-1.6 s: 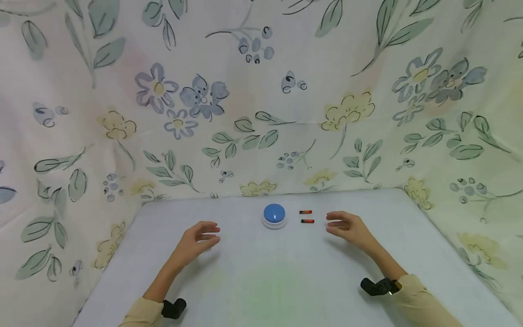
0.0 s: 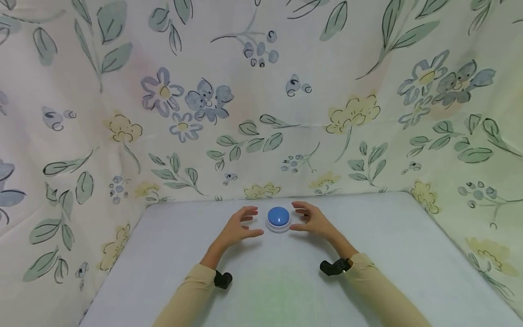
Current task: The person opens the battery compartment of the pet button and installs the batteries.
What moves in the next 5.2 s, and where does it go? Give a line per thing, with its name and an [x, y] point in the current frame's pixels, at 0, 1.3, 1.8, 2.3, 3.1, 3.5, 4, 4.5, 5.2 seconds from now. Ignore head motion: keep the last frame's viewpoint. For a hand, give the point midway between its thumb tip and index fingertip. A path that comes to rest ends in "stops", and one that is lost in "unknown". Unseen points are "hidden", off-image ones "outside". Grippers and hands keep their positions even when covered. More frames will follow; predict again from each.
blue and white pet button: [279, 219] [278, 218] [276, 220] [274, 226] [277, 234] [279, 238] [279, 241] [282, 239] [282, 237]
left hand: [259, 220] [274, 218] [271, 219] [270, 226] [276, 235] [278, 239] stops
right hand: [292, 216] [281, 219] [279, 221] [278, 227] [283, 236] [285, 240] [286, 242] [288, 244] [289, 240]

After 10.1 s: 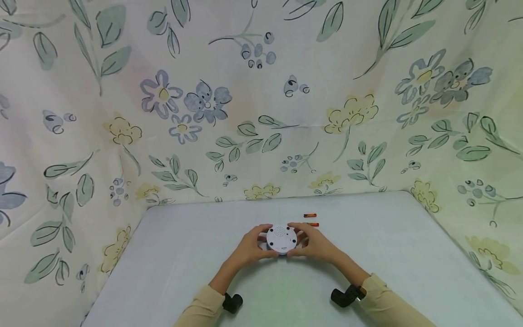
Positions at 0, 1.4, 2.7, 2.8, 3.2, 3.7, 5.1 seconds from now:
white battery cover: [282, 243] [287, 242] [285, 240] [285, 241] [285, 241] [286, 237] [293, 232]
right hand: [288, 241] [284, 241] [283, 244] [283, 244] [283, 243] [287, 244] [297, 235]

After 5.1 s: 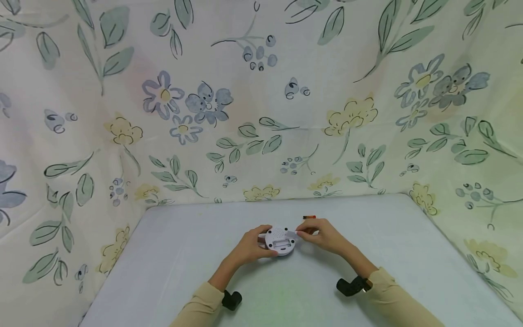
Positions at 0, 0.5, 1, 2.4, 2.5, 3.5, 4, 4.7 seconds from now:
white battery cover: [293, 233] [305, 236] [314, 242] [318, 258] stops
right hand: [297, 236] [310, 237] [318, 245] [326, 215] [325, 215] [314, 221] [318, 221] [313, 227]

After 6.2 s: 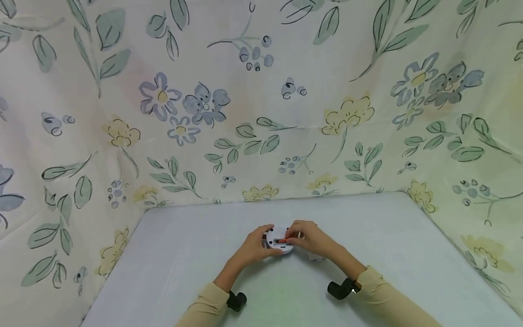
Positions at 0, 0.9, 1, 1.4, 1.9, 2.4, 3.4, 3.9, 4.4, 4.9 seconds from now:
orange and black battery: [310, 226] [310, 226] [310, 226] [310, 226] [310, 226] [310, 226] [311, 225] [302, 228] [296, 227] [292, 228]
right hand: [285, 243] [287, 234] [287, 233] [285, 234] [285, 235] [299, 228] [312, 230] [303, 232] [295, 230] [292, 227]

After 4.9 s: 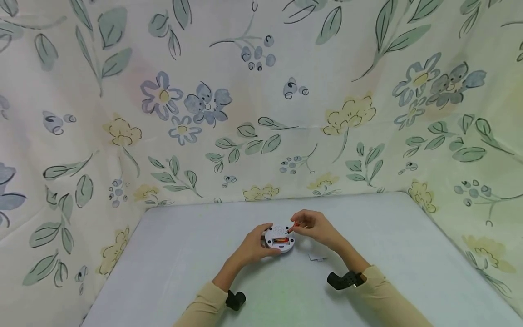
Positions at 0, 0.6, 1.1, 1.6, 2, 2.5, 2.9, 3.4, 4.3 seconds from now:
orange and black battery: [293, 228] [291, 228] [290, 229] [285, 232] [281, 235] [278, 240] [278, 242] stops
right hand: [293, 227] [291, 227] [289, 228] [283, 232] [279, 234] [274, 240] [277, 243] [282, 245] [280, 252]

